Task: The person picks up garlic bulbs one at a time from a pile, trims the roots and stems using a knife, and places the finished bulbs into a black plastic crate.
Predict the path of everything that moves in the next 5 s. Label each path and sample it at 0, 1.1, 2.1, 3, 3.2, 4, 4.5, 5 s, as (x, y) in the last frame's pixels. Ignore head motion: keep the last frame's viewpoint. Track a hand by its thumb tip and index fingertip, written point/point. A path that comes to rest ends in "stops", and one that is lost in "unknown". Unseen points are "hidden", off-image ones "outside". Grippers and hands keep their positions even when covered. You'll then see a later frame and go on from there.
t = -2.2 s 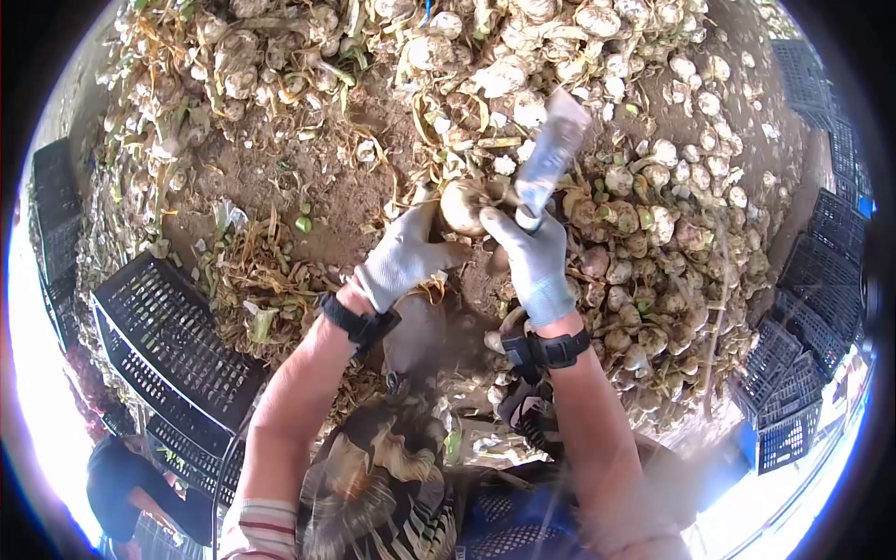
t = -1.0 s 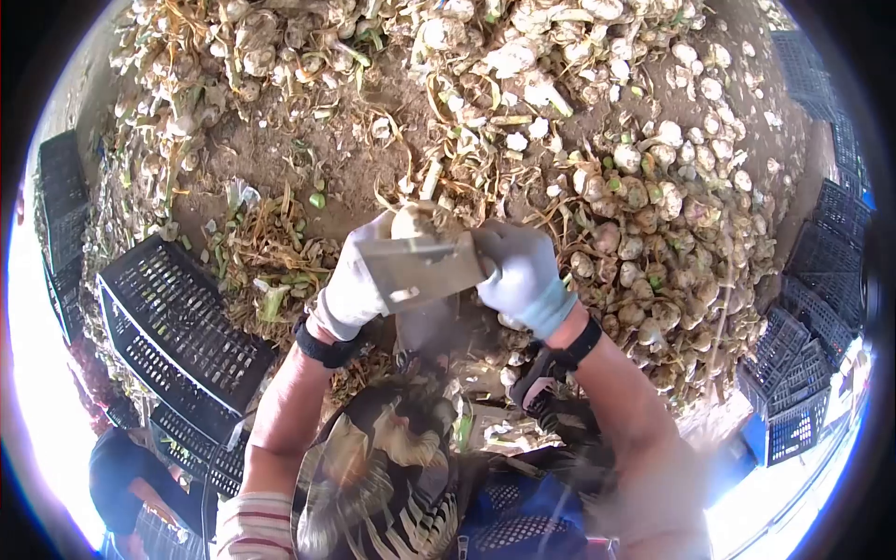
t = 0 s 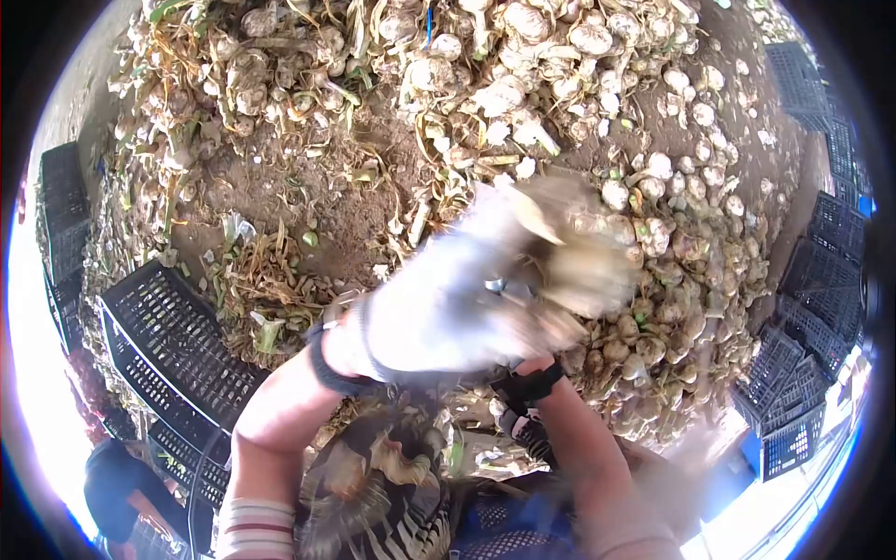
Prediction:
cleaver knife: hidden (451, 259) (414, 320) (499, 254) (509, 246) (556, 205) (537, 199) (439, 221)
garlic bulb: (500, 95) (427, 271) (432, 276) (372, 263) (671, 289) hidden hidden hidden
left hand: (530, 284)/(537, 176) (442, 283)/(433, 226) (421, 322)/(423, 254) (375, 280)/(404, 265) (574, 297)/(623, 211) (340, 140)/(340, 121) (409, 159)/(379, 129) (433, 268)/(425, 244)
right hand: (485, 287)/(479, 297) (493, 275)/(495, 261) (483, 316)/(483, 305) (496, 294)/(502, 295) (461, 298)/(458, 289) (514, 256)/(518, 267) (492, 263)/(491, 260) (476, 266)/(475, 251)

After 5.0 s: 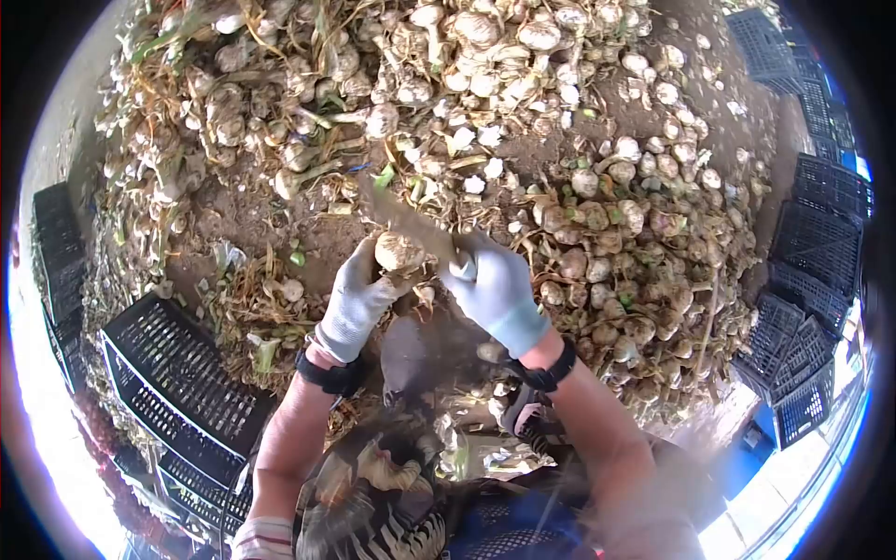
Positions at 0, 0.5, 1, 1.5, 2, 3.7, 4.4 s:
cleaver knife: (410, 224) (371, 295) (447, 245) (469, 257) (472, 194) (443, 230) (463, 165)
garlic bulb: (400, 251) (391, 263) (395, 314) (371, 269) hidden hidden hidden
garlic bulb: (288, 183) (288, 183) (288, 183) (288, 183) (289, 181) (550, 296) hidden
garlic bulb: (297, 155) (297, 155) (297, 155) (297, 155) (297, 155) (297, 155) (390, 241)
left hand: (410, 269)/(401, 248) (383, 295)/(374, 256) (380, 354)/(390, 276) (402, 302)/(415, 286) (307, 184)/(282, 180) (481, 304)/(494, 277) (408, 265)/(378, 212)
right hand: (449, 262)/(447, 248) (443, 303)/(439, 295) (476, 282)/(477, 275) (475, 297)/(480, 293) (455, 257)/(454, 251) (462, 279)/(460, 273) (414, 234)/(413, 218)

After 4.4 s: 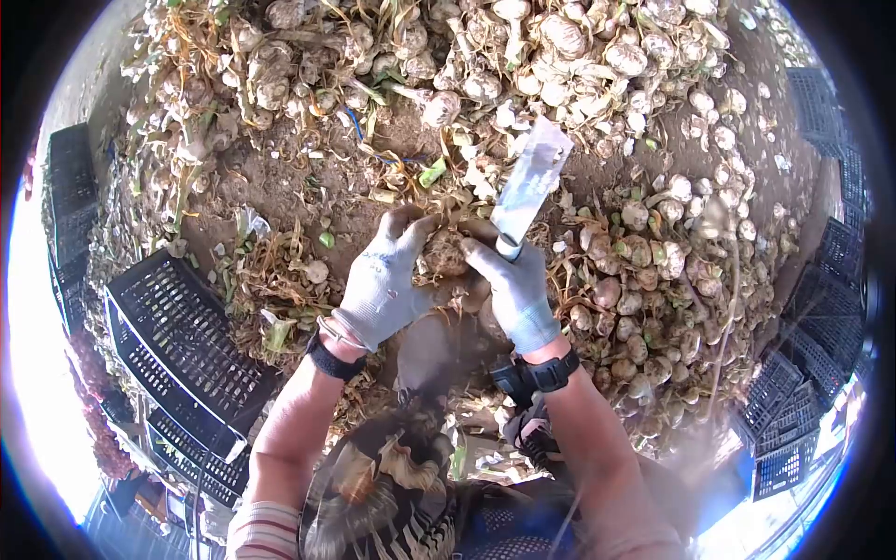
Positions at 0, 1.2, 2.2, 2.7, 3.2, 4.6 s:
cleaver knife: (531, 182) (490, 238) (594, 195) (587, 177) (419, 286) (578, 247)
garlic bulb: (445, 252) (425, 321) hidden hidden hidden hidden
garlic bulb: (441, 109) (441, 109) (445, 116) (490, 195) (437, 247) hidden
left hand: (456, 277)/(432, 214) (435, 345)/(438, 290) (432, 141)/(425, 109) (454, 207)/(453, 188) (441, 296)/(425, 225) (563, 196)/(561, 145)
right hand: (468, 246)/(467, 226) (510, 283)/(506, 274) (535, 237)/(533, 226) (523, 214)/(524, 202) (489, 292)/(487, 283) (529, 285)/(527, 285)

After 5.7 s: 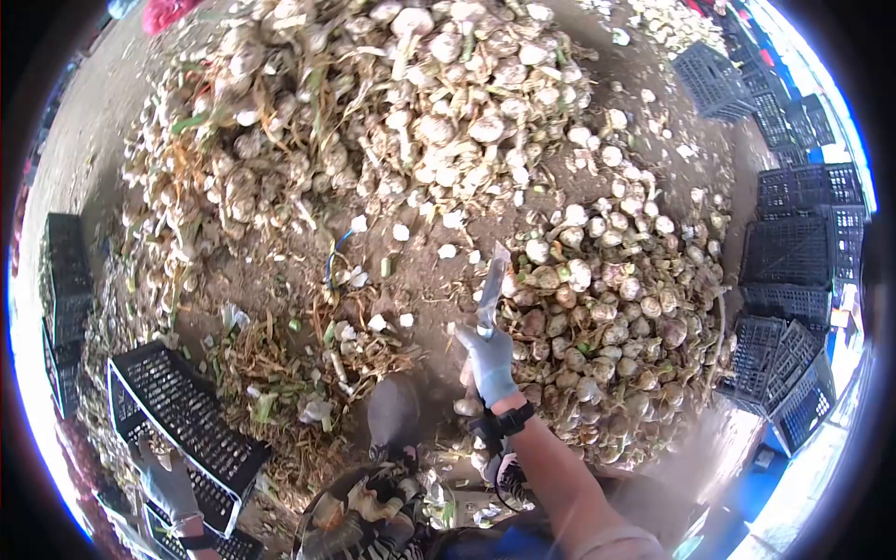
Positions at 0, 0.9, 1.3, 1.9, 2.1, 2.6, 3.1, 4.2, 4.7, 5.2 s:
cleaver knife: (493, 286) (529, 145) (457, 180) (458, 290) (455, 292) (422, 272) (399, 276) (356, 374) (411, 332) (407, 324)
garlic bulb: hidden hidden hidden (320, 307) (333, 304) (378, 326) (372, 346) (364, 345) (367, 377) (368, 361)
left hand: (169, 450)/(143, 430) (443, 172)/(443, 142) (368, 255)/(367, 234) (320, 328)/(302, 305) (336, 318)/(318, 288) (375, 357)/(362, 311) (379, 363)/(366, 319) (363, 380)/(345, 330) (375, 389)/(369, 346) (381, 393)/(369, 338)
right hand: (458, 323)/(463, 319) (492, 152)/(496, 166) (424, 212)/(433, 220) (445, 345)/(454, 342) (437, 346)/(446, 344) (394, 327)/(396, 323) (389, 333)/(393, 324) (407, 369)/(405, 364) (445, 356)/(448, 356) (437, 354)/(439, 347)

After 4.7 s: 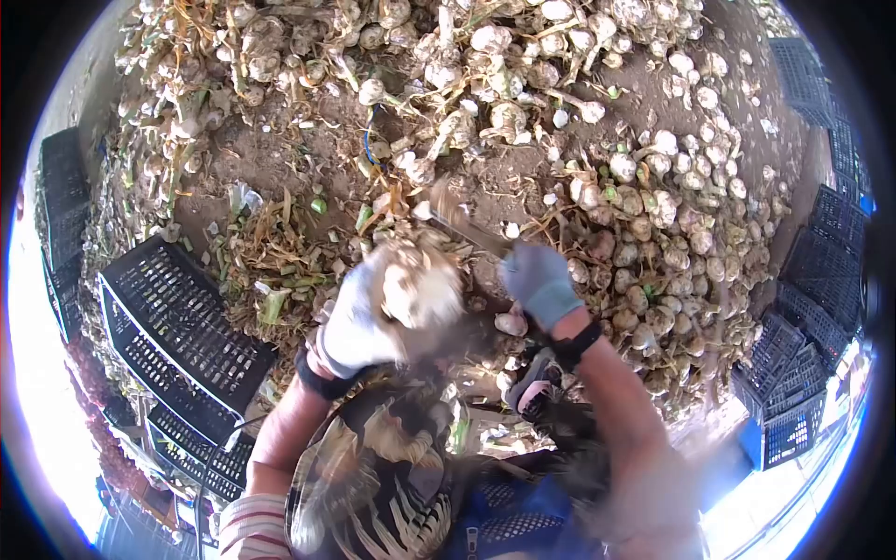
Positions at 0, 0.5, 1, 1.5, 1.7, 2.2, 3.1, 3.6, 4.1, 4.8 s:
cleaver knife: (466, 228) (468, 219) (456, 234) (556, 205) (537, 180) (426, 232) (506, 204) (492, 209) (567, 160) (436, 241)
garlic bulb: (419, 290) (421, 267) (390, 271) hidden hidden hidden hidden hidden hidden hidden
garlic bulb: (420, 171) (420, 171) (420, 171) (406, 163) (401, 160) (417, 246) (441, 286) (652, 265) hidden hidden
garlic bulb: (458, 129) (458, 129) (458, 129) (458, 129) (458, 129) (458, 129) (458, 129) (458, 129) (482, 182) (447, 212)
left hand: (428, 307)/(425, 247) (437, 314)/(422, 235) (408, 289)/(404, 284) (398, 193)/(426, 169) (408, 189)/(411, 154) (431, 251)/(424, 208) (449, 302)/(456, 264) (582, 299)/(593, 266) (482, 207)/(480, 171) (455, 260)/(442, 204)
right hand: (504, 265)/(505, 264) (500, 264)/(503, 255) (492, 276)/(499, 272) (511, 258)/(511, 252) (495, 232)/(494, 223) (474, 256)/(475, 240) (509, 262)/(508, 252) (488, 285)/(490, 274) (512, 199)/(513, 202) (506, 256)/(504, 243)

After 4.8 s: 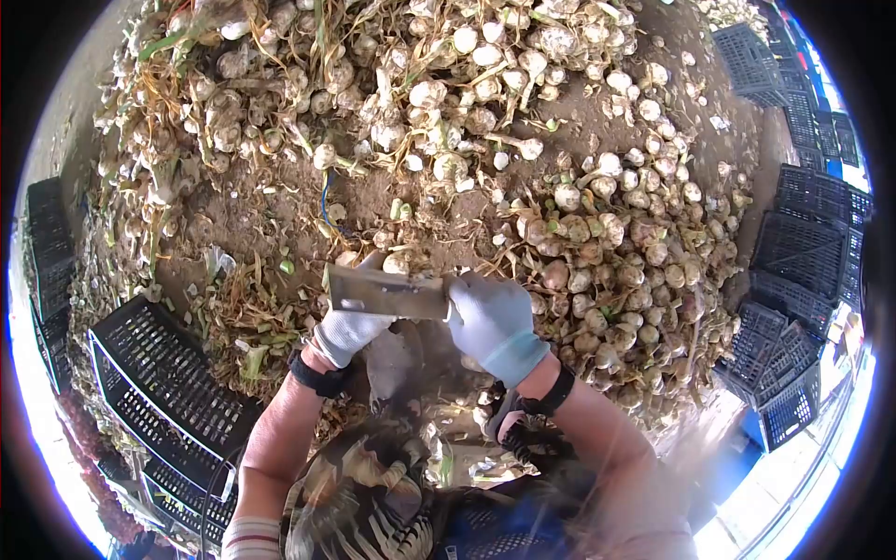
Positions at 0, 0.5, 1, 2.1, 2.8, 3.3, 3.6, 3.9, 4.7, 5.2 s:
cleaver knife: (389, 294) (479, 287) (437, 253) (368, 283) (425, 262) (478, 233) (505, 196) (463, 168) (375, 303) (424, 254)
garlic bulb: (399, 266) (417, 309) (545, 324) hidden hidden hidden hidden hidden hidden hidden
garlic bulb: (323, 157) (323, 157) (323, 157) (386, 254) (374, 273) hidden hidden hidden hidden hidden
garlic bulb: (386, 133) (386, 133) (386, 133) (386, 133) (386, 133) (385, 152) (384, 164) (394, 228) (382, 267) (391, 367)
left hand: (408, 310)/(393, 259) (424, 345)/(420, 297) (499, 323)/(519, 286) (387, 289)/(372, 245) (389, 312)/(397, 298) (424, 155)/(445, 111) (378, 189)/(369, 164) (410, 251)/(400, 205) (384, 304)/(374, 262) (390, 375)/(396, 316)
right hand: (455, 301)/(451, 290) (478, 293)/(480, 283) (438, 296)/(436, 294) (430, 285)/(428, 275) (431, 289)/(431, 274) (453, 288)/(455, 285) (463, 247)/(465, 242) (423, 238)/(425, 213) (427, 294)/(419, 282) (437, 297)/(442, 289)

